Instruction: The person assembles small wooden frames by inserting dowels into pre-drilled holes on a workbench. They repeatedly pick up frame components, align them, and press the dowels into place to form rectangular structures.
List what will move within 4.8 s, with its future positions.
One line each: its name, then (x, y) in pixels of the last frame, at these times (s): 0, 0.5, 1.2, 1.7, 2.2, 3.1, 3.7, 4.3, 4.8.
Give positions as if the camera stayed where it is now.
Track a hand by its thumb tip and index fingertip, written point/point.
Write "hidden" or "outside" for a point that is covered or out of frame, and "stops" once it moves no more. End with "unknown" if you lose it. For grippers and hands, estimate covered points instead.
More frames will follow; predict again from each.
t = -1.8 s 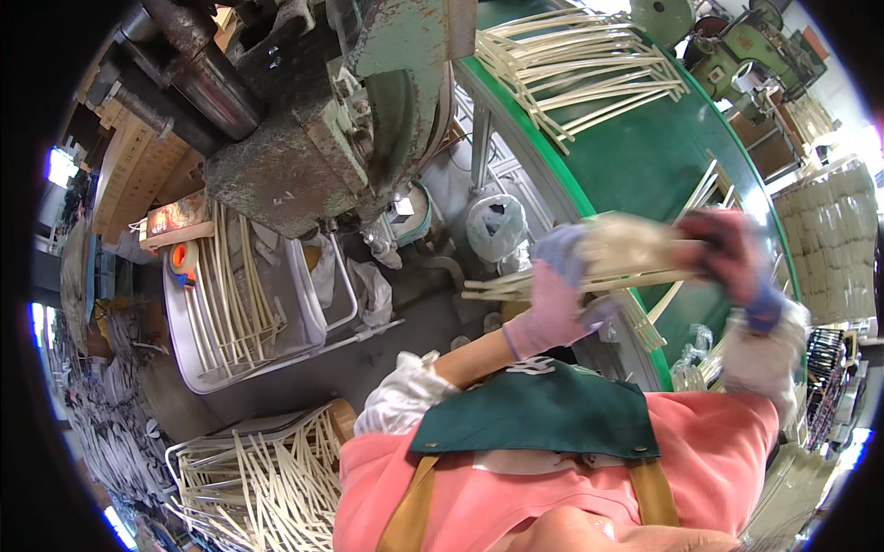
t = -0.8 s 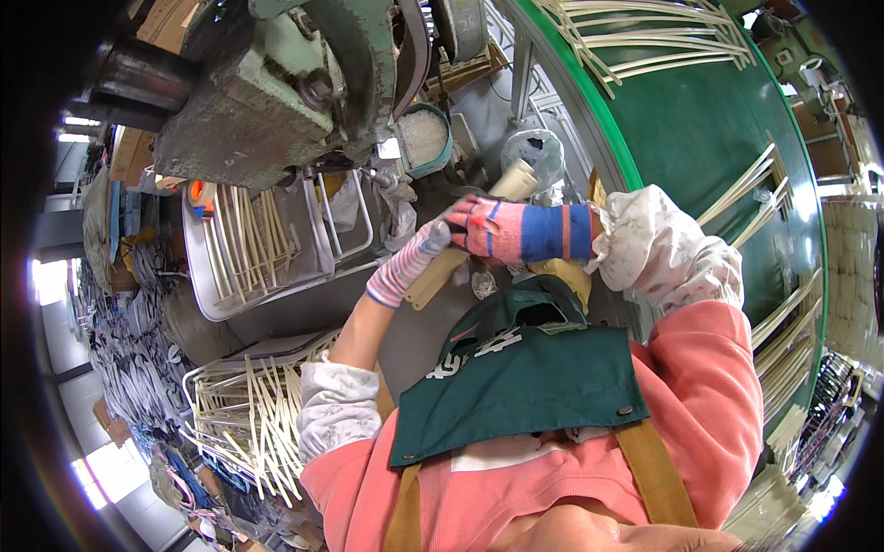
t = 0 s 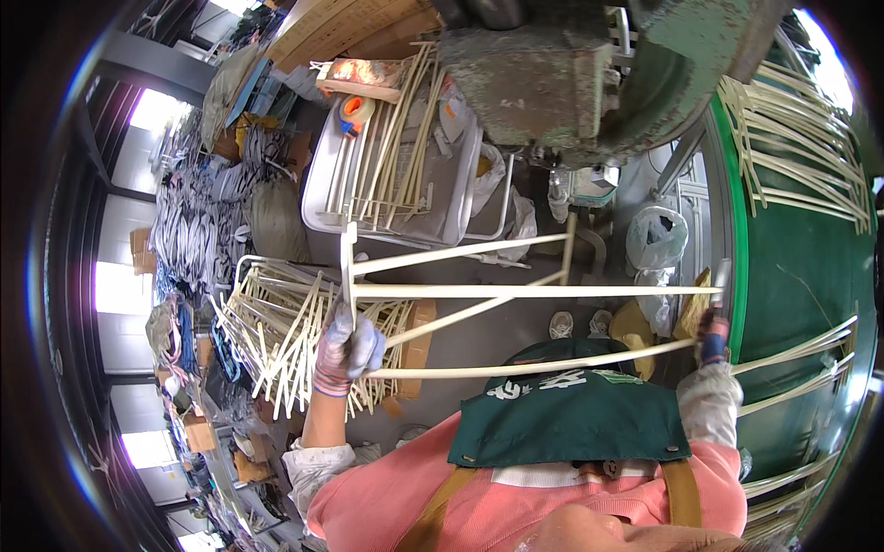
cream two-rod frame: (470, 279) (472, 297) (538, 226) (538, 215) (538, 216) (529, 234) (527, 223) (523, 225) (519, 225)
cream two-rod frame: (539, 331) (704, 295) (596, 234) (590, 240) (589, 245) (586, 244) (587, 240) (588, 245) (586, 250)
left hand: (338, 308)/(359, 333) (468, 279)/(461, 248) (552, 193)/(535, 188) (556, 184)/(534, 175) (557, 184)/(512, 175) (534, 238)/(529, 212) (530, 235)/(529, 207) (524, 225)/(530, 201) (526, 224)/(536, 205)

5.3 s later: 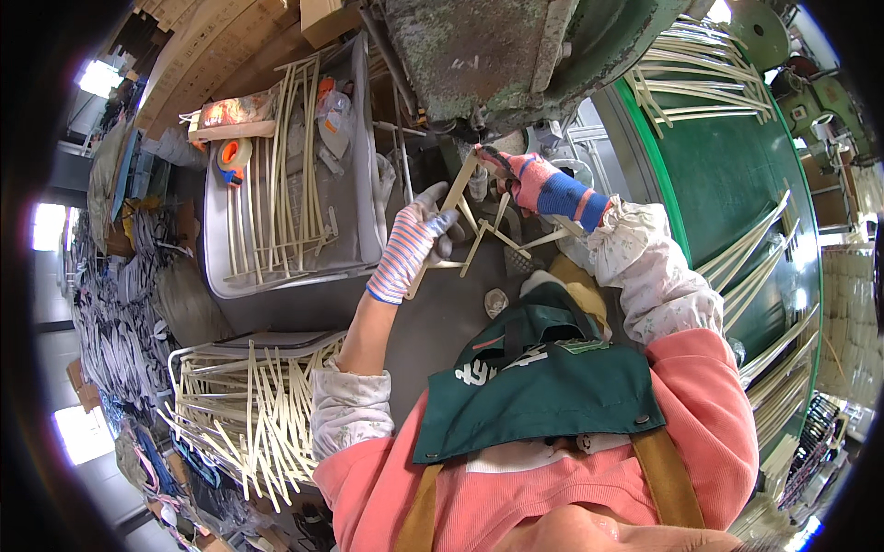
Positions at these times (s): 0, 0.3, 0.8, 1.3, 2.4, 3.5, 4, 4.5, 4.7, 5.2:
cream two-rod frame: (450, 224) (441, 227) (443, 209) (442, 215) (381, 281) (479, 245) (482, 232) (480, 240) stops
cream two-rod frame: (525, 221) (527, 216) (515, 207) (520, 210) (423, 305) (531, 218) (524, 215) stops
left hand: (452, 210)/(456, 202) (435, 206)/(438, 222) (439, 209)/(438, 225) (433, 205)/(431, 222) (176, 357)/(184, 348) (474, 178)/(475, 181) (485, 165)/(481, 178) (492, 187)/(488, 189) (488, 190)/(481, 178) (482, 185)/(474, 164)
right hand: (516, 180)/(488, 162) (510, 184)/(494, 166) (533, 200)/(535, 211) (537, 194)/(537, 203) (609, 215)/(590, 204) (557, 208)/(540, 187) (537, 190)/(522, 189) (489, 160)/(486, 152) (490, 158)/(487, 150) (495, 155)/(493, 149)

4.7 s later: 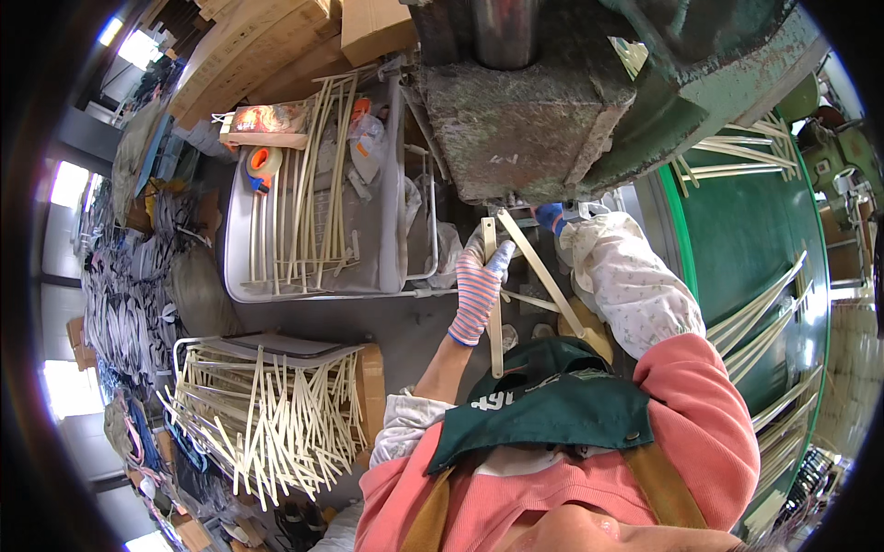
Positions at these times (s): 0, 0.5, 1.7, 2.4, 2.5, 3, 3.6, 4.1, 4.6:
cream two-rod frame: (496, 297) (496, 292) (492, 286) (475, 281) (468, 278) (488, 278) (466, 269) (467, 290) (589, 290)
cream two-rod frame: (539, 279) (537, 277) (536, 275) (538, 272) (531, 273) (538, 266) (546, 256) (573, 283) (657, 304)
left hand: (511, 246)/(506, 232) (506, 241)/(500, 218) (498, 230)/(493, 207) (505, 232)/(511, 220) (504, 232)/(511, 223) (490, 283)/(487, 274) (453, 275)/(454, 290) (455, 324)/(441, 317) (594, 345)/(585, 327)
right hand: (516, 206)/(515, 197) (522, 205)/(521, 198) (507, 212)/(503, 221) (510, 208)/(505, 224) (510, 213)/(504, 225) (540, 270)/(540, 256) (561, 245)/(561, 255) (596, 308)/(597, 297) (694, 341)/(699, 332)

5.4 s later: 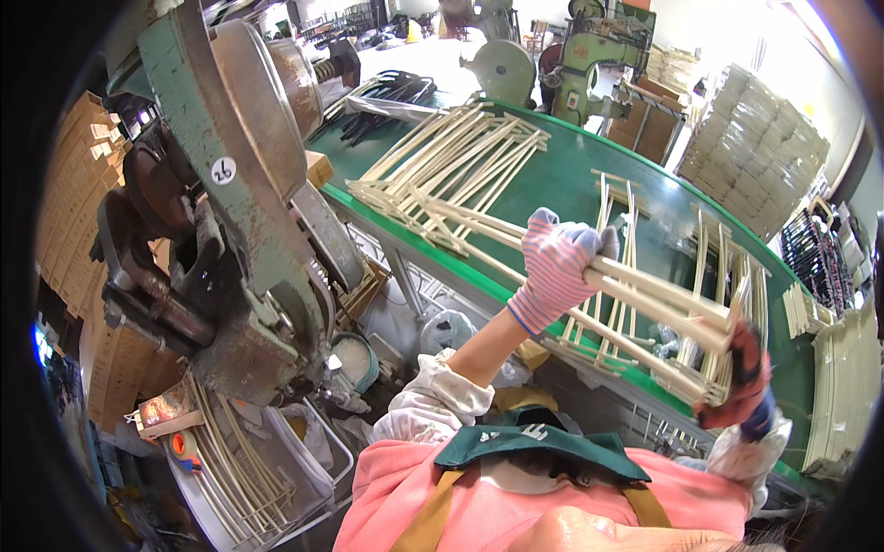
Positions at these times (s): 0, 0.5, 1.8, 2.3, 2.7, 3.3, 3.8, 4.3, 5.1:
cream two-rod frame: (566, 262) (548, 227) (460, 177) stops
cream two-rod frame: (559, 283) (560, 225) (469, 182) stops
cream two-rod frame: (599, 248) (599, 248) (599, 248) (599, 248) (653, 187) (646, 224) (470, 390) (415, 429) (378, 447)
cream two-rod frame: (627, 269) (627, 269) (627, 281) (624, 283) (659, 170) (633, 150) (483, 367) (420, 418) (395, 440)
left hand: (607, 237)/(587, 260) (566, 215)/(556, 209) (446, 221)/(427, 217) (545, 342)/(550, 352) (565, 332)/(568, 346) (609, 275)/(560, 230) (446, 377)/(419, 364) (365, 410)/(379, 405) (358, 458)/(371, 463)
right hand: (692, 420)/(727, 316) (586, 247)/(566, 233) (603, 363)/(609, 348) (586, 356)/(584, 348) (694, 185)/(692, 172) (795, 108)/(791, 94) (459, 370)/(454, 368) (437, 423)/(408, 402) (454, 368)/(444, 358)

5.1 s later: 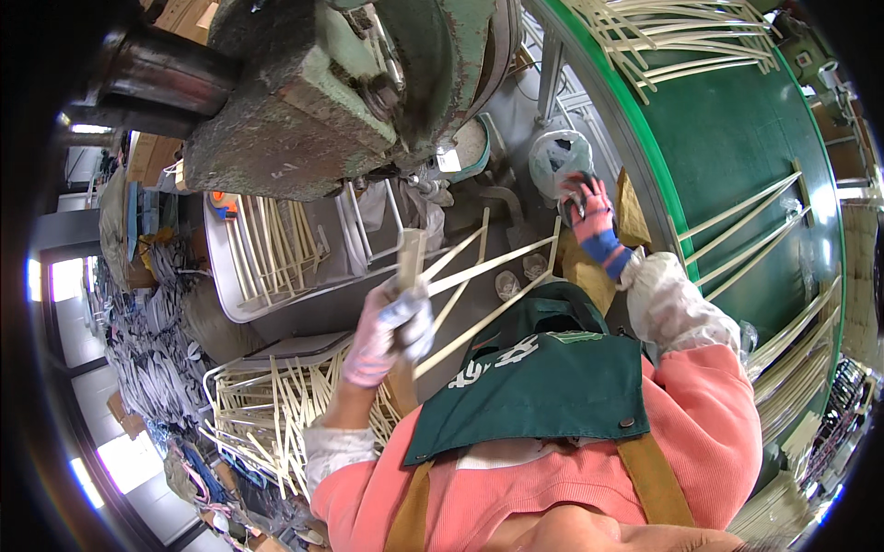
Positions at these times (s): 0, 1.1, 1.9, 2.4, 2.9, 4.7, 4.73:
cream two-rod frame: (445, 276) (371, 343) (453, 228) (443, 228) (439, 234) (423, 247) (423, 247)
cream two-rod frame: (477, 297) (624, 211) (487, 220) (475, 225) (470, 232) (487, 226) (489, 227)
left hand: (416, 297)/(428, 303) (346, 326)/(353, 316) (435, 188)/(412, 196) (433, 191)/(409, 201) (426, 198)/(403, 204) (426, 224)/(417, 183) (427, 223)/(419, 182)
right hand: (569, 211)/(566, 195) (823, 122)/(817, 113) (485, 208)/(473, 197) (470, 152)/(471, 146) (470, 164)/(468, 162) (478, 203)/(436, 172) (481, 205)/(438, 177)

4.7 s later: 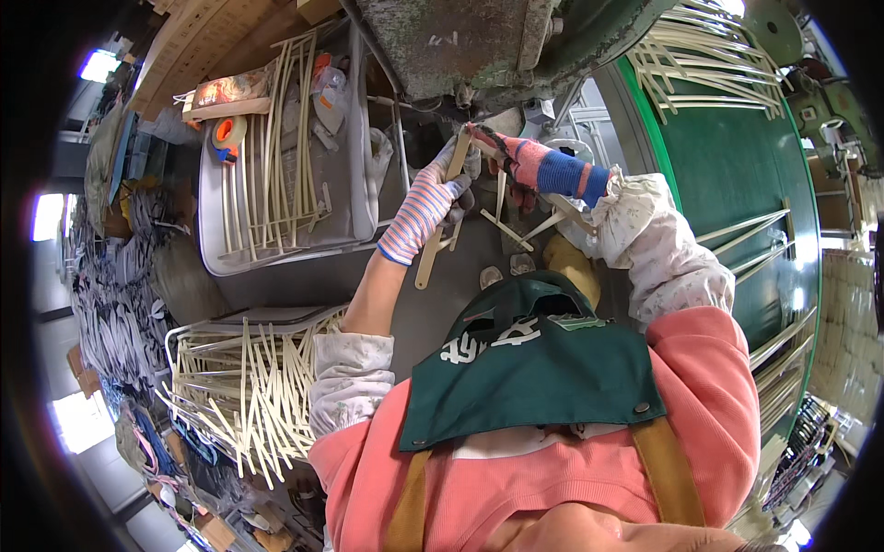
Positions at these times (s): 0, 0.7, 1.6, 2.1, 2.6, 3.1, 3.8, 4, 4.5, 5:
cream two-rod frame: (445, 214) (440, 192) (378, 231) (329, 274) (429, 320) (434, 259) (485, 219) (496, 231) (477, 224) (478, 215)
cream two-rod frame: (522, 200) (513, 186) (469, 245) (361, 357) (439, 257) (510, 193) (526, 193) stops
left hand: (472, 180)/(467, 142) (432, 193)/(435, 208) (401, 211)/(376, 218) (143, 345)/(141, 336) (362, 340)/(355, 334) (451, 210)/(464, 211) (479, 140)/(479, 153) (481, 161)/(474, 175) (471, 178)/(478, 171) (466, 162)/(461, 143)
right hand: (519, 177)/(479, 144) (530, 181)/(528, 190) (495, 231)/(473, 221) (537, 187)/(517, 179) (498, 214)/(510, 230) (526, 181)/(531, 197) (507, 131)/(511, 130) (491, 129)/(493, 129) (486, 121)/(482, 120) (468, 130)/(460, 125)

